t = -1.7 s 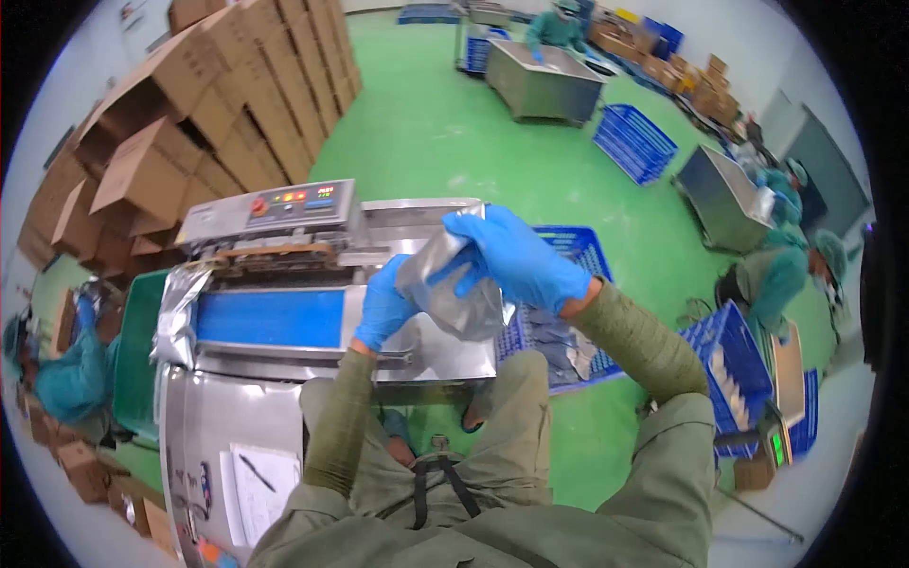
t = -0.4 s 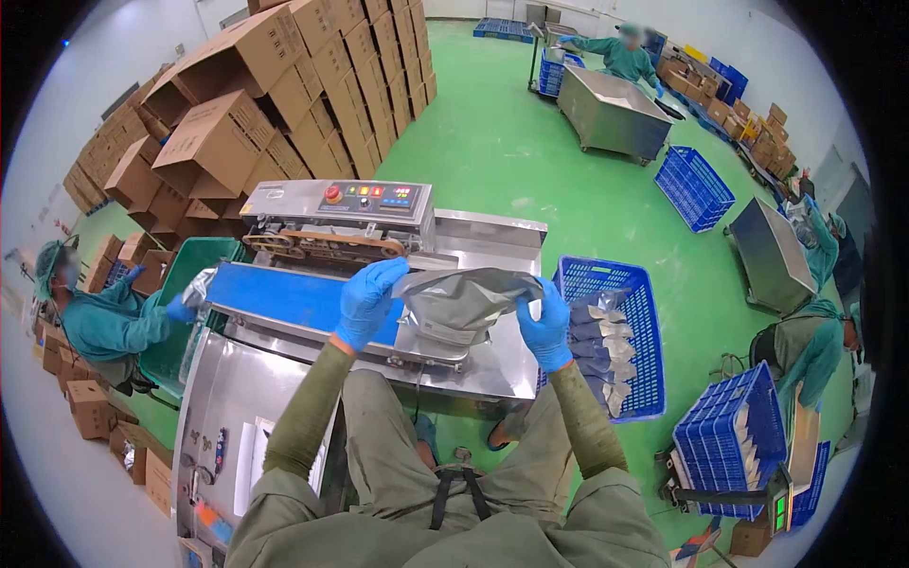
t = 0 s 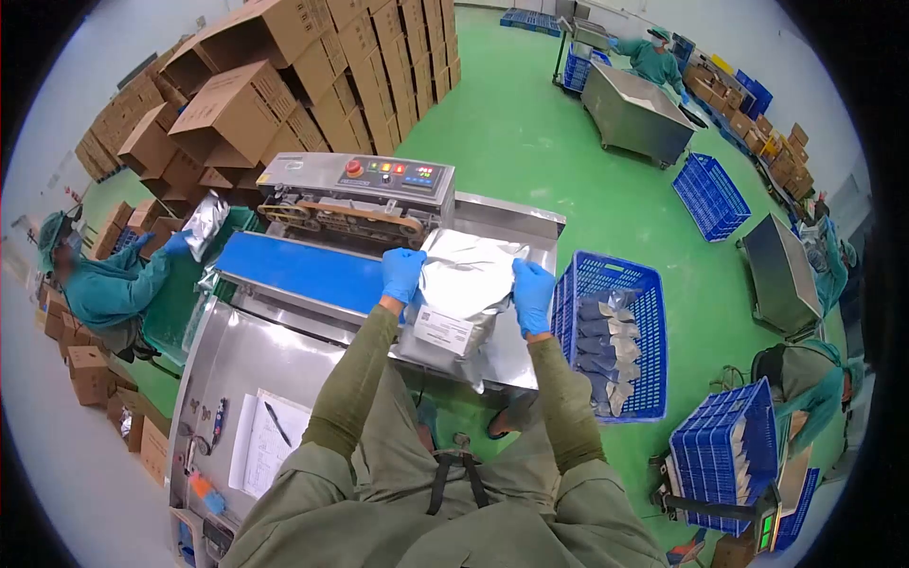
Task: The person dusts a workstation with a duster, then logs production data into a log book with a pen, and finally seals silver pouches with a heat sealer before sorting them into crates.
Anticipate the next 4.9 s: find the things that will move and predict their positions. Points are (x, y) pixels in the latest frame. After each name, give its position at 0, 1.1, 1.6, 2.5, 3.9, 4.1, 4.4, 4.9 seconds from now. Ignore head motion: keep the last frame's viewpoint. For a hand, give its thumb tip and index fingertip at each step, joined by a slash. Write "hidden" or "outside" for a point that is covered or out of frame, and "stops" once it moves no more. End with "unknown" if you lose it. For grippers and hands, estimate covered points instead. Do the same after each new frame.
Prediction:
silver foil pouch: (462, 295) (234, 266) (234, 266) (234, 266) hidden hidden hidden hidden
silver foil pouch: (608, 399) (583, 399) (627, 375) (451, 267) (350, 299) (225, 263) stops
silver foil pouch: (614, 300) (614, 300) (614, 300) (614, 300) (614, 300) (614, 300) (623, 286) (639, 262)
left hand: (423, 253)/(421, 263) (300, 349)/(291, 349) (401, 366)/(396, 356) (419, 302)/(423, 279) (340, 253)/(342, 259) (289, 290)/(288, 294) unknown
right hand: (518, 261)/(514, 271) (577, 400)/(578, 402) (626, 378)/(630, 379) (502, 275)/(505, 265) (467, 248)/(462, 251) (558, 259)/(555, 265) unknown

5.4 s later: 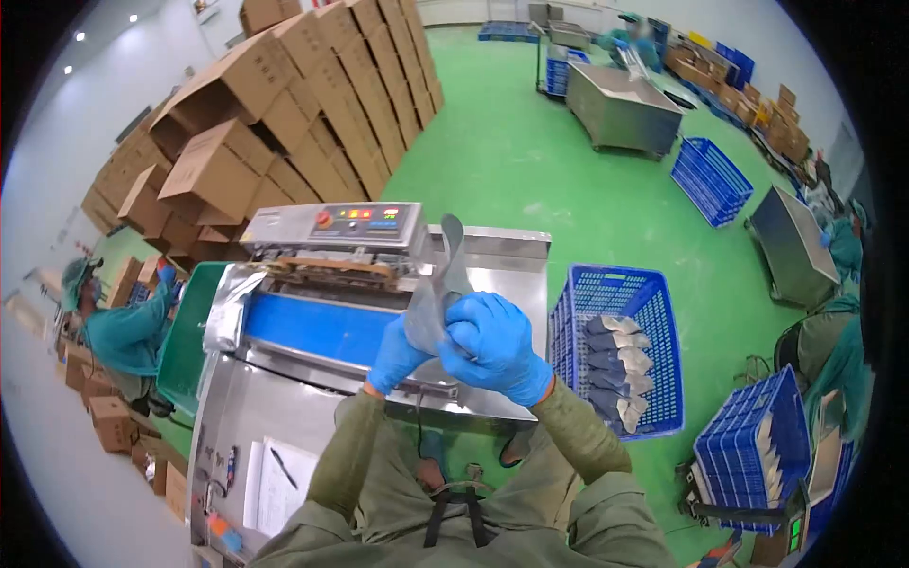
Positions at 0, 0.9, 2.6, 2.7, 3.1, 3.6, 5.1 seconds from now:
silver foil pouch: (440, 291) (430, 334) (236, 312) stops
silver foil pouch: hidden hidden hidden (628, 287) (474, 270) (432, 299) (206, 307)
left hand: (445, 339)/(437, 316) (364, 325)/(362, 310) unknown
right hand: (449, 342)/(457, 328) (479, 322)/(476, 312) unknown

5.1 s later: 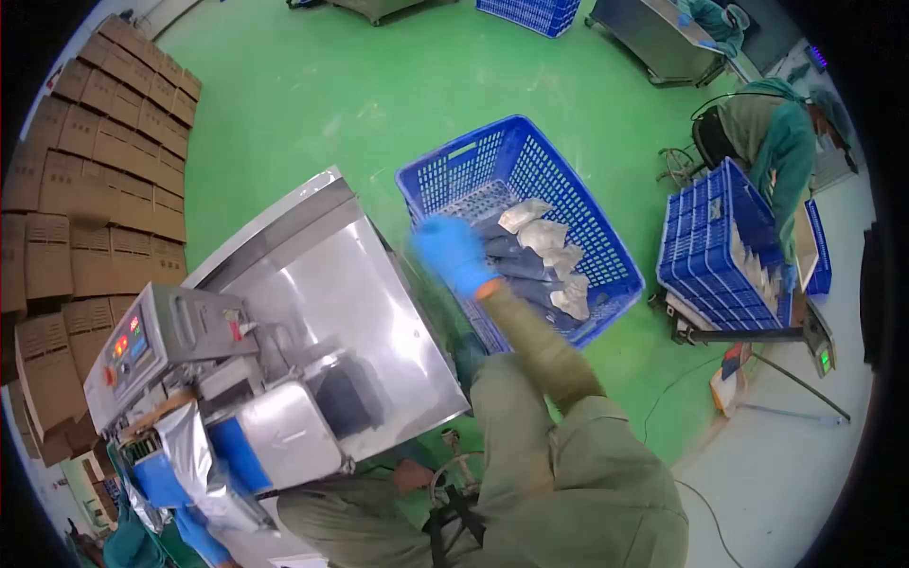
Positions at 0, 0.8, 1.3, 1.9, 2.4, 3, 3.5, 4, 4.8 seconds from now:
silver foil pouch: (514, 220) (308, 268) (242, 420) (231, 486) (278, 426) (139, 509) stops
silver foil pouch: (530, 241) (530, 241) (530, 241) (530, 241) (530, 241) (530, 241) (526, 233) (234, 479) (210, 524)
left hand: (176, 496)/(178, 498) (319, 420)/(247, 402) (253, 525)/(217, 485) (181, 525)/(187, 520) (208, 413)/(215, 416) (173, 488)/(178, 484) (269, 537)/(266, 532) (343, 481)/(271, 454) (215, 551)/(191, 530)
right hand: (426, 246)/(431, 245) (231, 559)/(228, 559) (249, 468)/(240, 450) (266, 488)/(274, 490) (246, 393)/(260, 407) (346, 301)/(353, 309) (527, 241)/(530, 236) (243, 547)/(261, 533) (246, 509)/(238, 501)

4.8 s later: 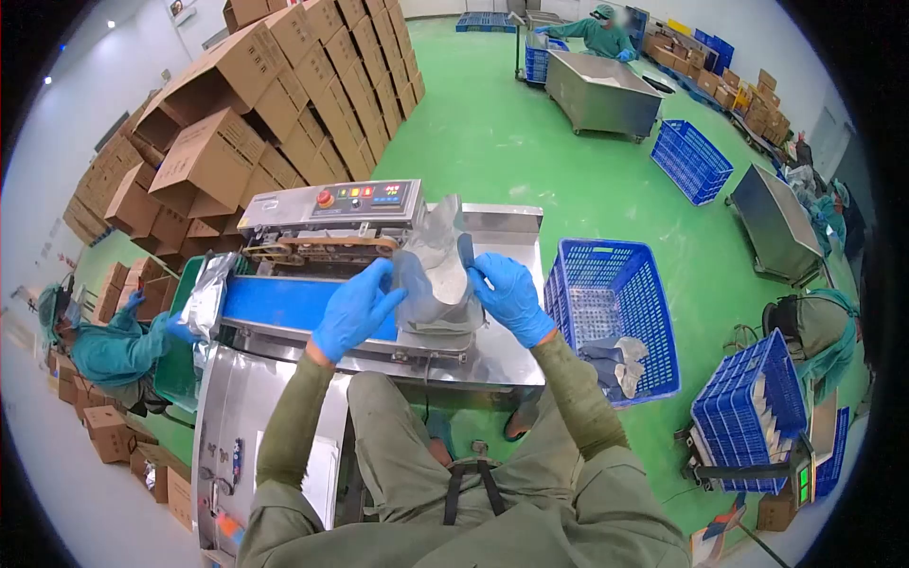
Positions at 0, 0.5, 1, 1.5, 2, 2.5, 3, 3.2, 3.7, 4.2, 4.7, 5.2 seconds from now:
silver foil pouch: (436, 273) (450, 281) (435, 317) (353, 327) (226, 310) (226, 310) (226, 310) (226, 310) (226, 310) (226, 310) hidden hidden
silver foil pouch: (618, 351) (618, 351) (618, 351) (618, 351) (617, 346) (633, 232) (424, 256) (423, 258) (426, 271) (406, 300) (485, 264) (485, 264)
silver foil pouch: (618, 375) (618, 375) (618, 375) (618, 375) (618, 375) (618, 375) (618, 375) (618, 375) (618, 375) (618, 375) (618, 375) (629, 336)
left hand: (400, 297)/(399, 274) (389, 273)/(392, 281) (388, 269)/(386, 281) (327, 272)/(329, 275) (306, 389)/(305, 390) (519, 333)/(502, 290) (425, 318)/(407, 284) (396, 296)/(392, 274) (386, 268)/(387, 269) (377, 271)/(374, 280) (277, 314)/(276, 312) (295, 377)/(282, 366)
right hand: (473, 278)/(478, 269) (506, 275)/(505, 271) (470, 266)/(469, 280) (436, 254)/(436, 269) (615, 344)/(622, 345) (594, 260)/(597, 256) (469, 263)/(477, 241) (463, 263)/(470, 257) (492, 265)/(494, 270) (460, 257)/(459, 269) (563, 296)/(565, 302) (624, 331)/(625, 334)

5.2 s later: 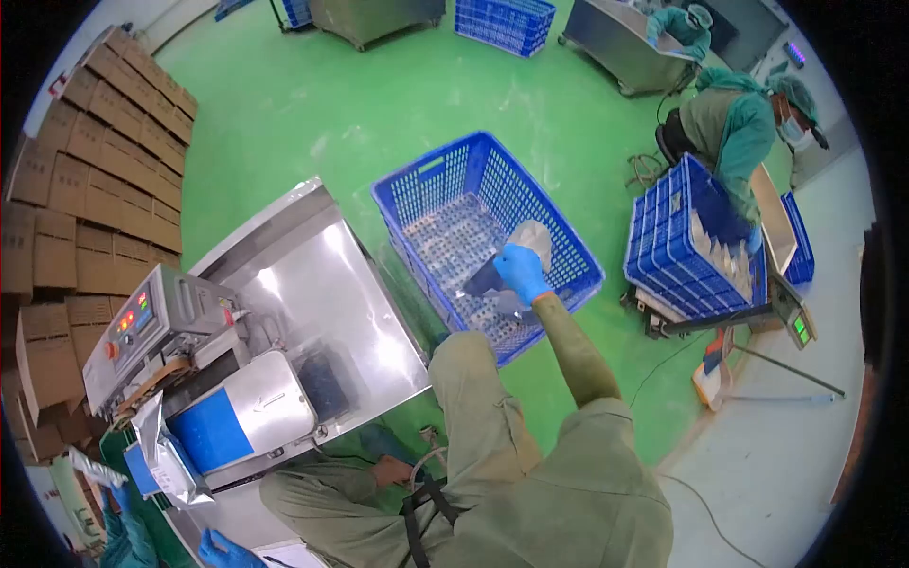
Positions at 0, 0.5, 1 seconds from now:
silver foil pouch: (508, 258) (195, 342) (198, 410)
left hand: (217, 532)/(202, 530) (293, 402)/(247, 371) (204, 458)/(188, 435)
right hand: (498, 262)/(501, 262) (183, 519)/(165, 495) (211, 415)/(218, 402)

